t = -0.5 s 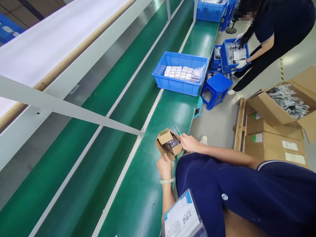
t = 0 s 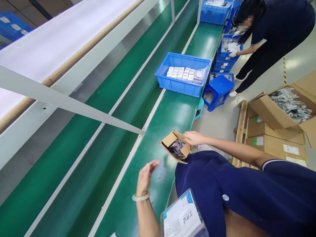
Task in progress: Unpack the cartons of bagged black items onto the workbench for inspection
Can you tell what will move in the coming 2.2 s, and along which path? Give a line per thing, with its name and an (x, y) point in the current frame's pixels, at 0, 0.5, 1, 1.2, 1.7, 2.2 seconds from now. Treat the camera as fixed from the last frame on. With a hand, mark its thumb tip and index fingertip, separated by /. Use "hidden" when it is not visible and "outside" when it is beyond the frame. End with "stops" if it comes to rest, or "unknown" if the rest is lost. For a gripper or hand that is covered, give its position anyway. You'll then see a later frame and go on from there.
small taped carton with shipping label: (176, 146) (149, 162) (128, 175) (132, 175) (132, 179) (140, 173)
green utility knife: (175, 136) (170, 140) (183, 138) (185, 139) (153, 142) (146, 147)
left hand: (149, 164)/(155, 162) (145, 168)/(139, 161) (137, 177)/(115, 177) (136, 175)/(113, 178) (124, 188)/(124, 183) (130, 184)/(129, 178)
right hand: (185, 139)/(185, 141) (169, 148)/(168, 144) (184, 143)/(182, 141) (184, 144)/(181, 142) (156, 157)/(152, 153) (148, 161)/(149, 160)

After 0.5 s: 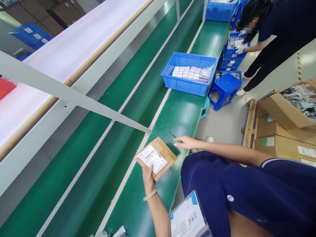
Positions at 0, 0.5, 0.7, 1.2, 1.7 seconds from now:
small taped carton with shipping label: (156, 159) (136, 170) (140, 170) (139, 174) (147, 169)
green utility knife: (175, 138) (189, 136) (190, 137) (160, 139) (153, 144)
left hand: (152, 164)/(146, 158) (144, 172)/(124, 172) (143, 170)/(122, 173) (133, 182)/(132, 178) (138, 178)/(137, 173)
right hand: (175, 145)/(174, 141) (190, 141)/(188, 139) (189, 142)/(187, 140) (162, 154)/(158, 150) (155, 158)/(156, 156)

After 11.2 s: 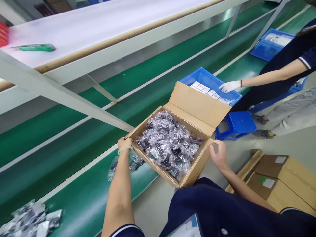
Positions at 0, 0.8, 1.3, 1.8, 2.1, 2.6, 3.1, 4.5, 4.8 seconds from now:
large open carton of bagged black items: (169, 144) (164, 146) (159, 148) stops
black power adapter with cord: hidden (180, 147) (130, 173) (122, 182) (108, 189) (109, 192) (105, 202) (106, 206) (106, 208)
clear plastic bag: hidden hidden hidden hidden hidden hidden (162, 152) (123, 182) (128, 174)
left hand: (131, 141)/(130, 140) (130, 147)/(126, 143) (122, 180)/(131, 164) (119, 188)/(129, 171) (111, 201)/(114, 174) (112, 202)/(117, 176) (108, 212)/(114, 186) (105, 217)/(119, 190) (106, 217)/(118, 196)
right hand: (209, 146)/(210, 142) (176, 152)/(178, 142) (127, 182)/(133, 163) (175, 137)/(183, 139) (179, 140)/(179, 142) (171, 172)/(170, 173) (167, 153)/(168, 150) (125, 191)/(127, 187) (121, 198)/(122, 187)

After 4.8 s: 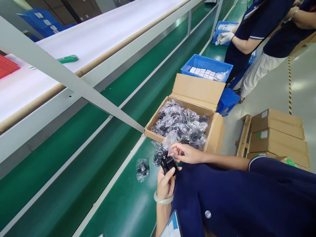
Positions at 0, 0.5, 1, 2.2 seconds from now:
black power adapter with cord: (168, 165) (174, 162) (167, 162) (151, 165)
clear plastic bag: (171, 141) (173, 148) (169, 155) (152, 162)
left hand: (174, 168)/(172, 158) (181, 166)/(177, 160) (167, 162)/(168, 162) (152, 166)/(151, 165)
right hand: (175, 157)/(170, 151) (174, 157)/(171, 158) (178, 166)/(173, 165) (195, 136)/(195, 136)

